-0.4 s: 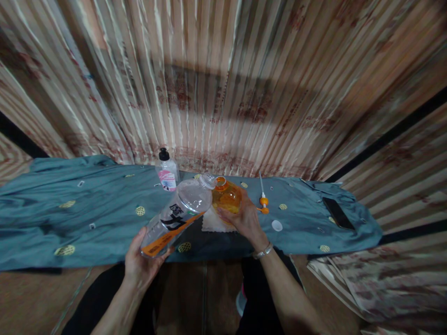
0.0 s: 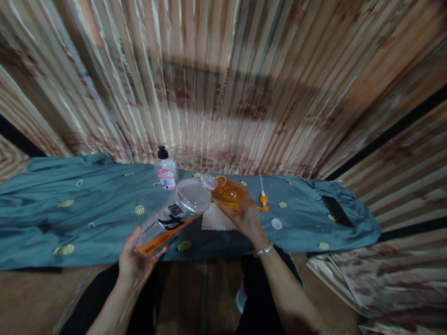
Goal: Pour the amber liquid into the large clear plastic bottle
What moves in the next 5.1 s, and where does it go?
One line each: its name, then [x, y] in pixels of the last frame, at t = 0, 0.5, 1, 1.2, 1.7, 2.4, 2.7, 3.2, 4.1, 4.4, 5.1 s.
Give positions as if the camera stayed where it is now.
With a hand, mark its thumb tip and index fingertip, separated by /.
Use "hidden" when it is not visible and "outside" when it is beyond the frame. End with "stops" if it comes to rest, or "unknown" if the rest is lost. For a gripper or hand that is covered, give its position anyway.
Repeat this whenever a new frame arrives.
large clear plastic bottle: [175, 216] [174, 215] [172, 213] [173, 212] [179, 204] [184, 204] [183, 204] [179, 203] [176, 203] stops
small amber bottle: [228, 195] [229, 195] [228, 197] [229, 197] [233, 196] [237, 196] stops
left hand: [145, 226]/[148, 224] [143, 227]/[144, 226] [142, 223]/[139, 223] [144, 219]/[140, 218] [149, 207]/[151, 207] [159, 226]/[156, 200] [161, 229]/[151, 198] [158, 227]/[143, 197] [152, 221]/[145, 190] stops
right hand: [216, 205]/[230, 186] [218, 202]/[232, 185] [215, 205]/[230, 187] [216, 207]/[231, 189] [218, 205]/[235, 188] [224, 208]/[239, 188] stops

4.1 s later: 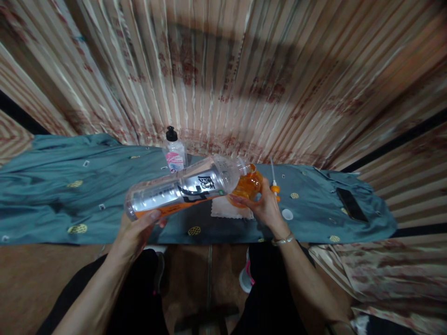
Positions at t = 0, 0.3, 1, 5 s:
right hand: [233, 196]/[249, 175] [233, 197]/[249, 176] [234, 195]/[251, 177] [236, 192]/[256, 183]

